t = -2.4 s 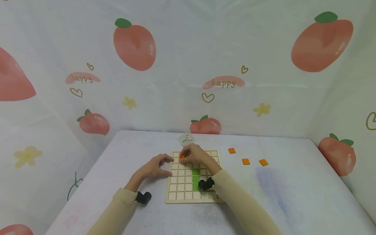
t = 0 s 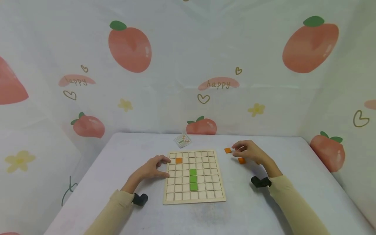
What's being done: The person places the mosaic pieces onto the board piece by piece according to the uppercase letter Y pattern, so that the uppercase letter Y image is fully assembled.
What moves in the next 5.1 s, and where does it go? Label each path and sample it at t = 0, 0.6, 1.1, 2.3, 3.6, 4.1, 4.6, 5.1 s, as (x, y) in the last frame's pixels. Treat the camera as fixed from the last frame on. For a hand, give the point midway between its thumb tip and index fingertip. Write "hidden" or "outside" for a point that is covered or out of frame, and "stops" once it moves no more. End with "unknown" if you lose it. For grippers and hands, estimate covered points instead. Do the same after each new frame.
orange square mosaic tile: (228, 150) (228, 150) (228, 151) (232, 152) (214, 160) (202, 161) (194, 162) (189, 163)
right hand: (232, 153) (229, 151) (227, 153) (232, 155) (213, 162) (200, 163) (191, 164) (187, 165)

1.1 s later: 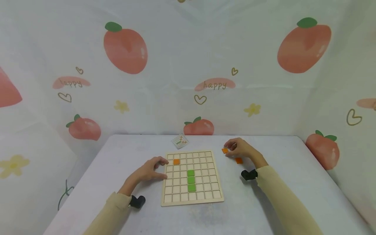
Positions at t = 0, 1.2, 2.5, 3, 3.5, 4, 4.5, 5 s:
orange square mosaic tile: (225, 151) (230, 152) (212, 161) (200, 161) (191, 162) (187, 164) (183, 166) (183, 166)
right hand: (224, 153) (229, 155) (210, 163) (198, 164) (189, 165) (184, 166) (181, 168) (181, 168)

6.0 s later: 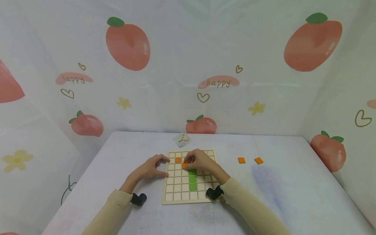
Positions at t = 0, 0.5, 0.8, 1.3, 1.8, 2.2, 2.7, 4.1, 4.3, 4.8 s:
orange square mosaic tile: (241, 160) (241, 160) (241, 160) (241, 160) (241, 160) (241, 160) (241, 160) (241, 161) (240, 160) (231, 158)
right hand: (182, 168) (183, 167) (184, 166) (203, 161) (223, 164) (235, 166) (244, 160) (240, 163) (239, 162) (230, 161)

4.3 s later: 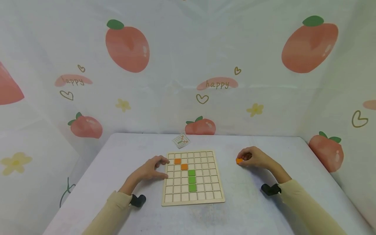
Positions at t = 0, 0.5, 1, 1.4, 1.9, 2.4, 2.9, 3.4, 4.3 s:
orange square mosaic tile: (239, 161) (231, 159) (220, 159) (210, 162) (202, 163) (198, 165) stops
right hand: (238, 163) (229, 162) (218, 162) (207, 165) (199, 166) (196, 168) (196, 167) (196, 168) (214, 163)

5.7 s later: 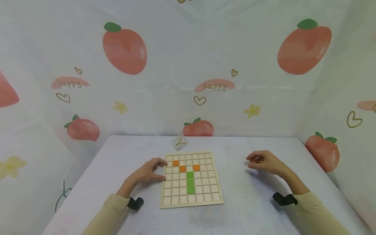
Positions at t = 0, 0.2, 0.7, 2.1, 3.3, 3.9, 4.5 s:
orange square mosaic tile: (255, 162) (255, 162) (255, 162) (255, 161) (226, 160) (212, 159) (205, 160)
right hand: (248, 164) (251, 163) (256, 163) (254, 164) (225, 162) (210, 162) (202, 162)

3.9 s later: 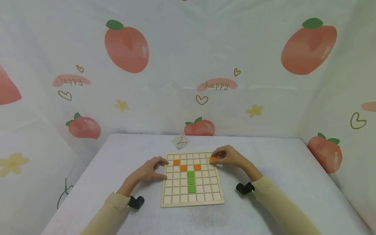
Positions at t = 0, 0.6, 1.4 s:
orange square mosaic tile: (213, 159) (206, 160) (203, 160)
right hand: (211, 161) (203, 162) (201, 162)

